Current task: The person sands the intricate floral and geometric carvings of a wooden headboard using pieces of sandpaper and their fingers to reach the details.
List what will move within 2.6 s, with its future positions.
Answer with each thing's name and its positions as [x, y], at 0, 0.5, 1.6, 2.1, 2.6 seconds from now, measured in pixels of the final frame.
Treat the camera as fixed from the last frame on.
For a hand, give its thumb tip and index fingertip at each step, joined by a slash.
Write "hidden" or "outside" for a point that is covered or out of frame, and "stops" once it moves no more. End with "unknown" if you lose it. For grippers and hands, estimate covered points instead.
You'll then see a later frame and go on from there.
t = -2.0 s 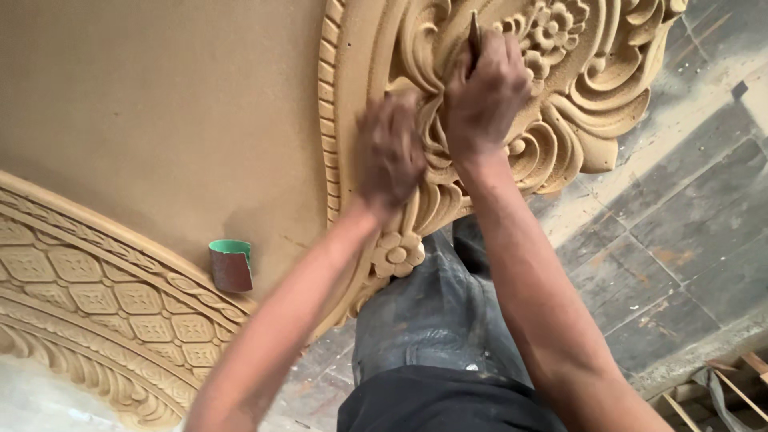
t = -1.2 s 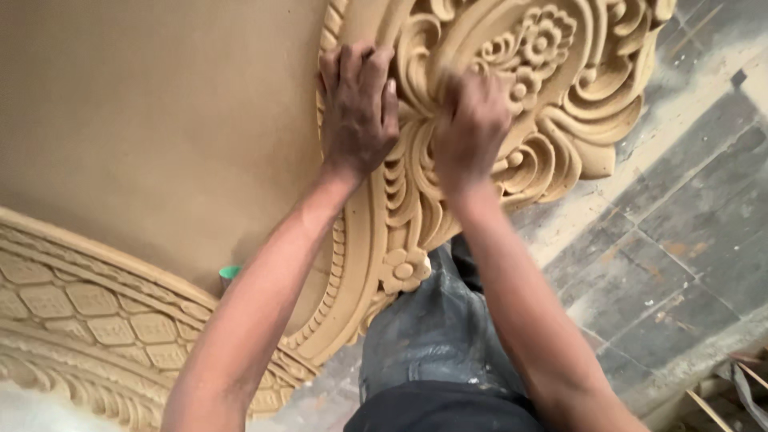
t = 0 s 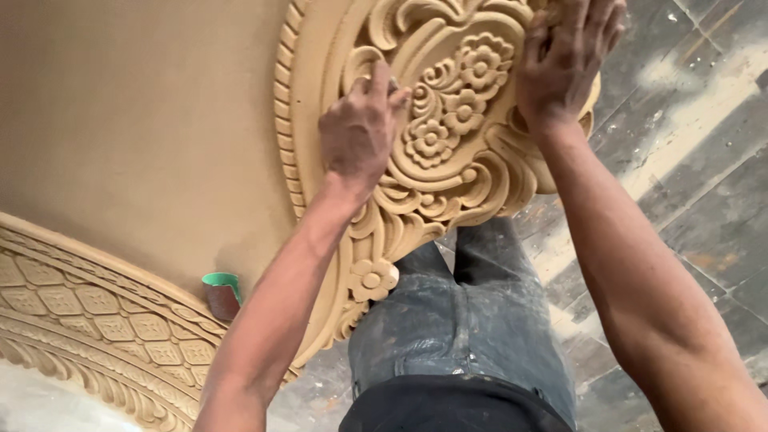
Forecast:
left hand: [404, 84]/[385, 70] [406, 77]/[390, 62] [461, 23]/[456, 1] [493, 24]/[479, 20] [490, 27]/[500, 25]
right hand: [548, 20]/outside [529, 35]/[539, 6] [522, 36]/[545, 4] [536, 35]/[563, 17] [542, 29]/[582, 2]

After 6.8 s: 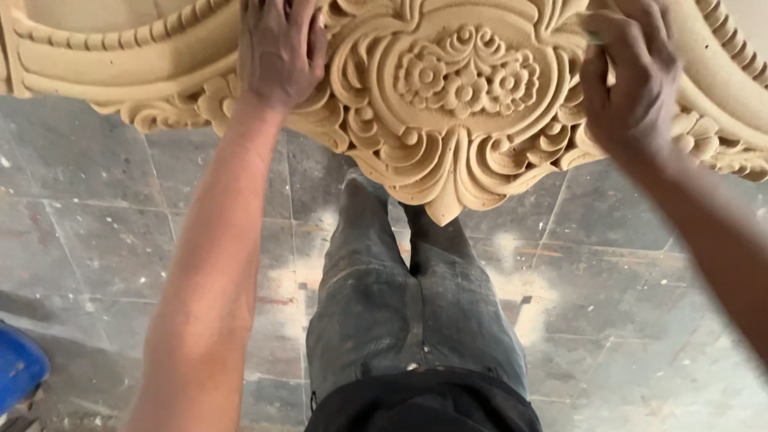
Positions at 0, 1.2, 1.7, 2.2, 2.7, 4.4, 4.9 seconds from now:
small folded piece of sandpaper: [593, 36] [535, 44] [531, 60] [448, 98] [415, 57] [452, 117] [466, 112]
right hand: [580, 53]/[571, 44] [532, 40]/[544, 49] [526, 61]/[537, 67] [441, 97]/[449, 94] [516, 67]/[542, 43] unknown

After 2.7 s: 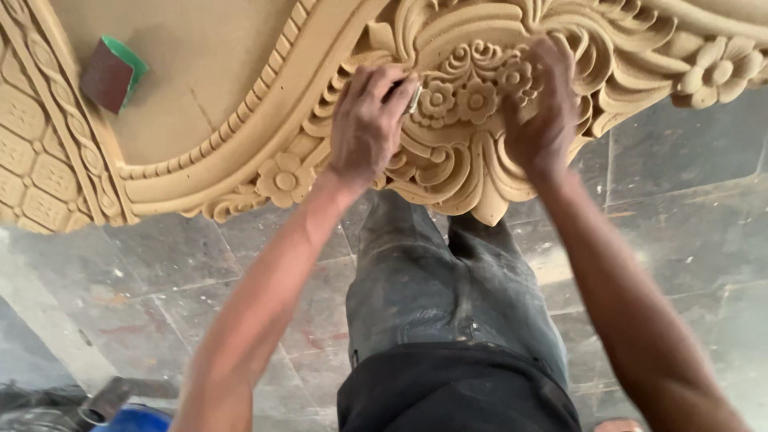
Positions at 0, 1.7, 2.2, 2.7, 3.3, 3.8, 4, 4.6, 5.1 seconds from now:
small folded piece of sandpaper: [408, 96] [462, 131] [475, 121] [466, 106] [504, 89] [543, 60] [470, 62] [460, 82] [472, 78]
left hand: [399, 87]/[408, 67] [448, 131]/[452, 116] [455, 121]/[463, 108] [463, 110]/[464, 102] [491, 84]/[498, 81] [516, 59]/[528, 51] [449, 62]/[459, 59] [461, 83]/[455, 75] [456, 84]/[452, 84]

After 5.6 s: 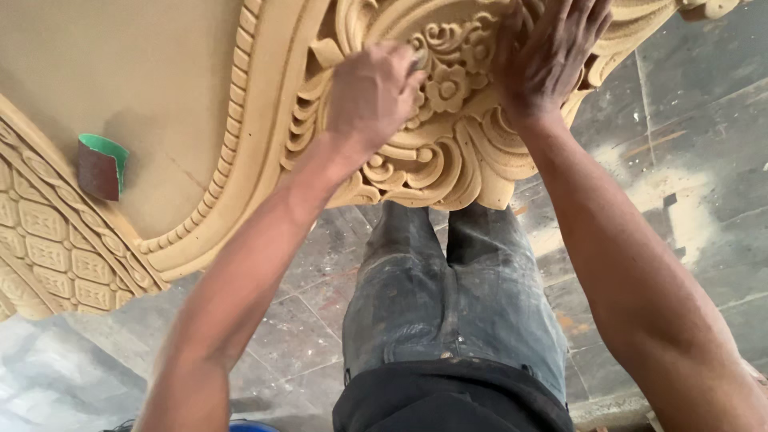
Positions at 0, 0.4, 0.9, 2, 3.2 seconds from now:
small folded piece of sandpaper: [416, 58] [412, 64] [358, 44] hidden [309, 146]
left hand: [415, 79]/[404, 75] [408, 81]/[396, 74] [361, 56]/[356, 53] [377, 57]/[383, 63] [330, 134]/[318, 141]
right hand: [518, 11]/outside [514, 4]/outside [516, 5]/outside [515, 8]/outside [498, 52]/[497, 22]

